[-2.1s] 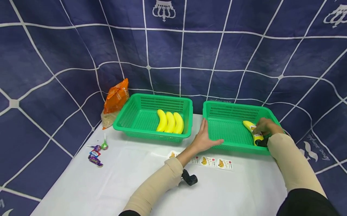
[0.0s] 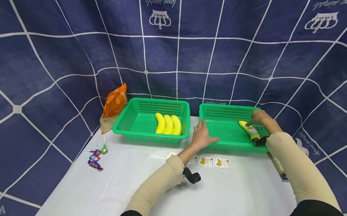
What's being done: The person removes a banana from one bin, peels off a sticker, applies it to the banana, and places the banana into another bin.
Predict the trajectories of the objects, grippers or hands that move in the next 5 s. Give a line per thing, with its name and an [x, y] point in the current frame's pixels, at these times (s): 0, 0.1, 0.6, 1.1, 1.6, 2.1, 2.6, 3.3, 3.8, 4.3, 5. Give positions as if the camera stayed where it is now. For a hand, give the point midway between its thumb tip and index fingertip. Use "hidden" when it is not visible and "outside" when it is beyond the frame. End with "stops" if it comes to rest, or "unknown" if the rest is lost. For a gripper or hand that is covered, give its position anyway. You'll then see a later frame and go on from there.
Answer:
left hand: [211, 129] [212, 129] [189, 122] [136, 121] [120, 123] stops
right hand: [250, 126] [249, 126] [242, 124] [240, 124] [237, 124] [209, 120] [182, 116] [164, 115] [160, 113] [158, 117] [158, 121]

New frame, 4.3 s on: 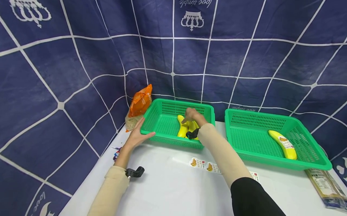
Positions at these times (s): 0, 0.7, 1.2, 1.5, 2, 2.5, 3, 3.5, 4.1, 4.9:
yellow banana: [183, 127] [183, 127] [183, 126] [182, 127] [185, 123] [192, 117] [202, 118] [214, 132] [227, 158] [228, 195]
right hand: [182, 120] [181, 124] [179, 125] [179, 125] [182, 120] [189, 114] [199, 115] [210, 128] [222, 150] [223, 186]

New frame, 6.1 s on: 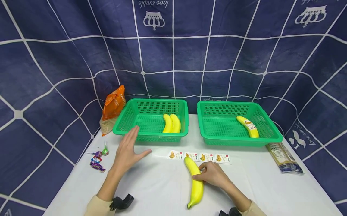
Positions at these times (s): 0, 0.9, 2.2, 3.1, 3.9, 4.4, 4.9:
left hand: [142, 140] [166, 164] [166, 164] unknown
right hand: [194, 177] [194, 177] [180, 157] [171, 158] [170, 159] [170, 156] [170, 155]

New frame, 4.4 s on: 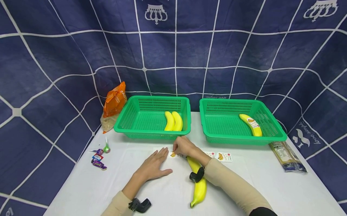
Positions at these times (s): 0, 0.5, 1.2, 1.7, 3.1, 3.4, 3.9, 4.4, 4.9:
left hand: [167, 162] [168, 163] [167, 163] [167, 163] [167, 162] [166, 163] [180, 180] [188, 175] [188, 174]
right hand: [172, 154] [172, 154] [176, 154] [179, 153] [173, 152] [172, 153] [172, 154] [172, 154] [172, 150]

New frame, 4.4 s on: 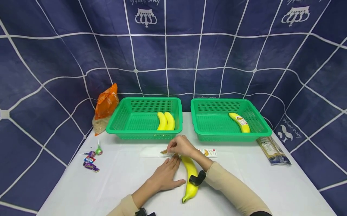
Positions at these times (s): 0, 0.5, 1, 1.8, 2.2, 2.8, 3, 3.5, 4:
white sticker with a banana picture: [168, 152] [169, 151] [177, 149] [188, 157] [189, 162] [191, 168] stops
left hand: [181, 172] [181, 172] [182, 170] [185, 172] [186, 172] [186, 171] [186, 171] [186, 168] [186, 164]
right hand: [165, 152] [165, 149] [173, 147] [188, 154] [190, 159] [192, 166] stops

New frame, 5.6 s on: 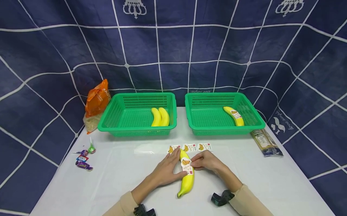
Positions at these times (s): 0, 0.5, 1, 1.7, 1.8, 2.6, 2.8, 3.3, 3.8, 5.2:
right hand: [188, 166] [188, 165] [188, 166] [187, 166] [186, 166] [183, 165] [182, 166] [182, 167] [182, 168] [183, 174]

